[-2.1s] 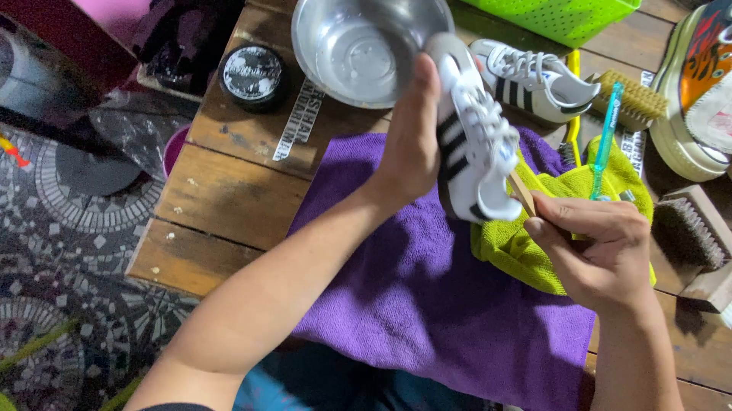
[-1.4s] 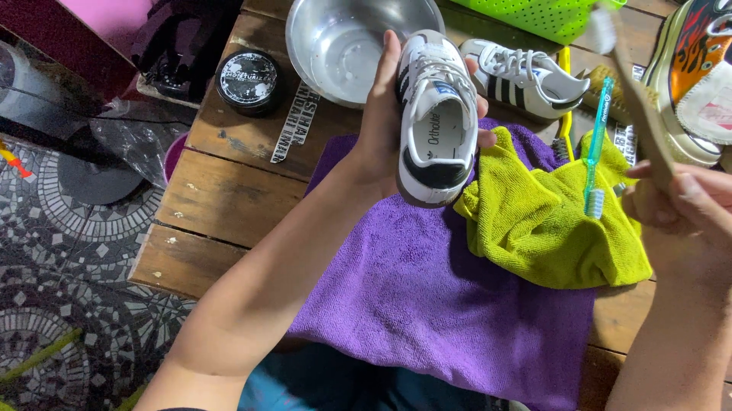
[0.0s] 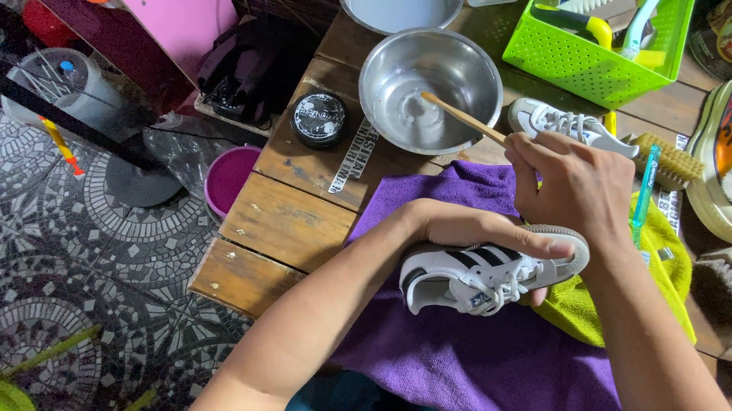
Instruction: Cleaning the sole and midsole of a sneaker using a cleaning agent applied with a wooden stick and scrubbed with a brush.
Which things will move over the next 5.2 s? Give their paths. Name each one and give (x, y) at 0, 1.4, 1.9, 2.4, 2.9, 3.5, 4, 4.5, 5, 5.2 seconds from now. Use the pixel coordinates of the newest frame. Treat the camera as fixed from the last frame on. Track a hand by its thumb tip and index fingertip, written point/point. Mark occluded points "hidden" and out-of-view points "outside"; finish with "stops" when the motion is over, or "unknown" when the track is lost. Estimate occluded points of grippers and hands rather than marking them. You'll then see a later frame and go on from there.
small white sneaker with black stripes: (492, 272) (491, 167) (489, 163) (494, 166) (517, 184) (509, 168) (526, 185) (527, 184) (544, 198) (509, 173)
wooden toothbrush: (480, 128) (578, 241) (594, 234) (559, 234) (566, 245) (557, 235) (564, 239) (569, 247) (564, 245) (556, 237)
left hand: (563, 250)/(537, 300) (456, 94)/(538, 134) (436, 99)/(515, 124) (434, 120)/(502, 123) (470, 128)/(522, 146) (473, 105)/(515, 138) (513, 124)/(523, 109) (506, 132)/(521, 110) (538, 142)/(521, 171) (473, 111)/(506, 119)
right hand: (521, 145)/(521, 165) (647, 258)/(629, 250) (706, 302)/(668, 268) (588, 273)/(584, 258) (586, 270)/(579, 258) (586, 277)/(577, 260) (579, 259)/(572, 249) (583, 247)/(577, 227) (557, 248)/(549, 241) (562, 255)/(563, 249)

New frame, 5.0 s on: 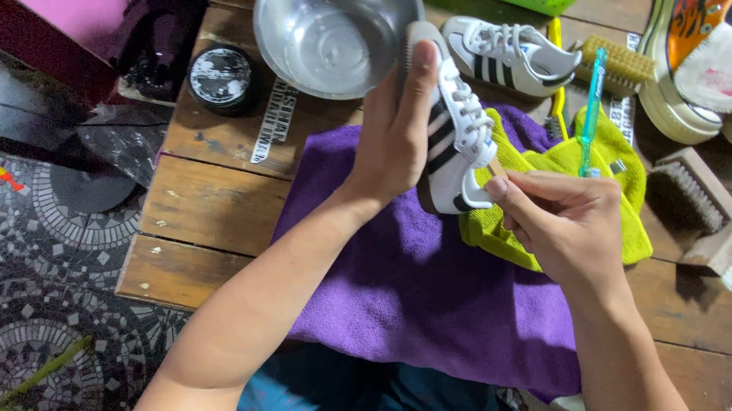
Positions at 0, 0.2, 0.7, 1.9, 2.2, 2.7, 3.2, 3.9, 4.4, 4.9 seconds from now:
small white sneaker with black stripes: (453, 123) (428, 103) (442, 116) (457, 157) (455, 157) (462, 153) (462, 148) (464, 156) (444, 166) (437, 168)
wooden toothbrush: (500, 175) (494, 168) (517, 179) (512, 193) (520, 188) (508, 206) (514, 198) (528, 188) (517, 195) (474, 199)
left hand: (427, 53)/(428, 96) (363, 30)/(418, 37) (402, 33)/(392, 85) (473, 85)/(446, 145) (470, 86)/(475, 107) (469, 83)/(440, 132) (461, 69)/(434, 124) (476, 87)/(443, 141) (483, 99)/(422, 142) (486, 100)/(418, 136)
right hand: (491, 179)/(485, 173) (501, 187)/(503, 180) (517, 189)/(526, 194) (494, 183)/(537, 194) (493, 181)/(541, 196) (501, 203)/(543, 214) (506, 195)/(546, 204) (530, 179)/(564, 198) (521, 188)/(555, 205) (473, 196)/(510, 226)

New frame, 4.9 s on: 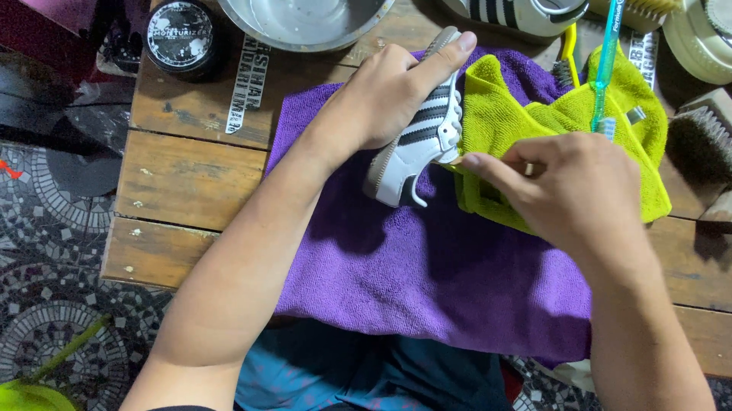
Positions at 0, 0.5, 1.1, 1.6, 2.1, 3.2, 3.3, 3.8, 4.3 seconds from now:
small white sneaker with black stripes: (421, 128) (420, 119) (410, 121) (415, 120) (410, 123) (427, 81) (436, 86) (432, 75) (418, 65)
wooden toothbrush: (469, 162) (515, 141) (488, 155) (504, 159) (468, 157) (499, 139) (489, 138) (492, 128) (487, 122)
left hand: (475, 40)/(397, 90) (459, 28)/(398, 83) (453, 26)/(396, 80) (457, 28)/(402, 79) (455, 28)/(403, 94) outside/(412, 59) outside/(396, 61) outside (353, 1)/(370, 36)
right hand: (467, 158)/(509, 189) (518, 133)/(562, 157) (486, 153)/(523, 159) (513, 150)/(541, 168) (473, 153)/(503, 173) (513, 145)/(537, 187) (506, 146)/(531, 188) (507, 136)/(510, 183) (498, 129)/(505, 179)

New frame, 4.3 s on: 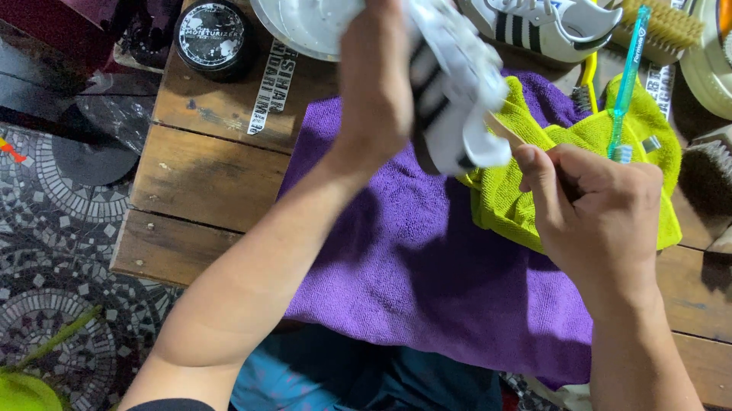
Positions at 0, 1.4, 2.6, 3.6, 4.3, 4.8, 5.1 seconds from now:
small white sneaker with black stripes: (454, 80) (488, 100) (412, 57) (412, 49) (442, 73) (473, 100) (468, 100)
wooden toothbrush: (512, 139) (542, 150) (553, 154) (581, 100) (534, 151) (543, 150) (528, 156)
left hand: (400, 14)/(408, 48) (442, 41)/(460, 81) outside outside outside/(451, 11) (426, 64)/(490, 51) (426, 76)/(481, 56)
right hand: (523, 147)/(526, 197) (548, 132)/(562, 184) (573, 167)/(580, 183) (591, 116)/(588, 136) (559, 158)/(579, 167) (533, 155)/(552, 171) (525, 159)/(543, 184)

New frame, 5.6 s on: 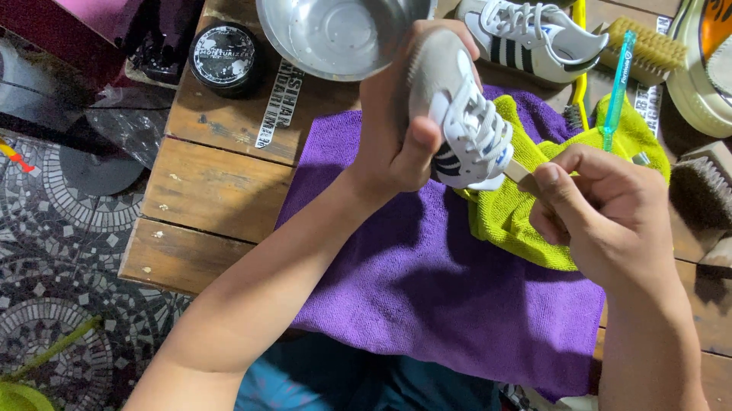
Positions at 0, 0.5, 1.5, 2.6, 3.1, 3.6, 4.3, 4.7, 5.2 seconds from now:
small white sneaker with black stripes: (460, 112) (467, 132) (478, 134) (432, 82) (457, 115) (439, 92) (434, 77) (448, 87) (451, 105)
wooden toothbrush: (524, 178) (525, 195) (544, 200) (525, 165) (527, 187) (514, 173) (519, 163) (523, 167) (512, 174)
left hand: (428, 125)/(472, 63) (415, 116)/(495, 87) (435, 105)/(499, 99) (382, 40)/(401, 73) (412, 77)/(464, 60) (396, 65)/(443, 52) (369, 22)/(433, 36) (424, 77)/(404, 46) (398, 64)/(497, 21)
right hand: (542, 165)/(535, 199) (531, 172)/(536, 212) (548, 166)/(545, 201) (557, 172)/(564, 205) (541, 174)/(534, 201) (540, 174)/(534, 204) (551, 171)/(551, 204) (549, 169)/(555, 204) (531, 163)/(516, 191)

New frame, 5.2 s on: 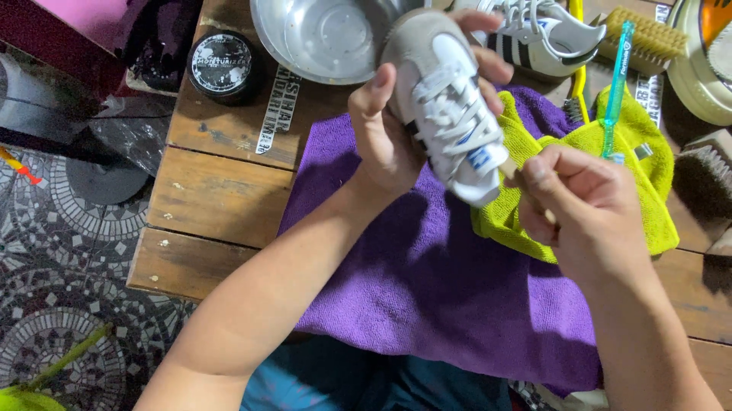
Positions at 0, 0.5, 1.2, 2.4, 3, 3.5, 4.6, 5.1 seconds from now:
small white sneaker with black stripes: (446, 108) (431, 118) (439, 125) (439, 124) (367, 70) (438, 116) (436, 167) (437, 162)
wooden toothbrush: (511, 174) (505, 187) (512, 199) (512, 199) (536, 158) (603, 107) (546, 160) (544, 144)
left hand: (392, 71)/(490, 23) (338, 78)/(465, 64) (338, 74)/(472, 72) (342, 59)/(489, 74) (241, 17)/outside (407, 14)/(494, 83) (483, 68)/(464, 101) (469, 182)/(417, 192)
right hand: (530, 162)/(516, 190) (517, 174)/(513, 201) (520, 175)/(539, 211) (520, 180)/(514, 211) (560, 181)/(554, 201) (632, 130)/(624, 142) (549, 143)/(569, 161) (547, 132)/(563, 151)

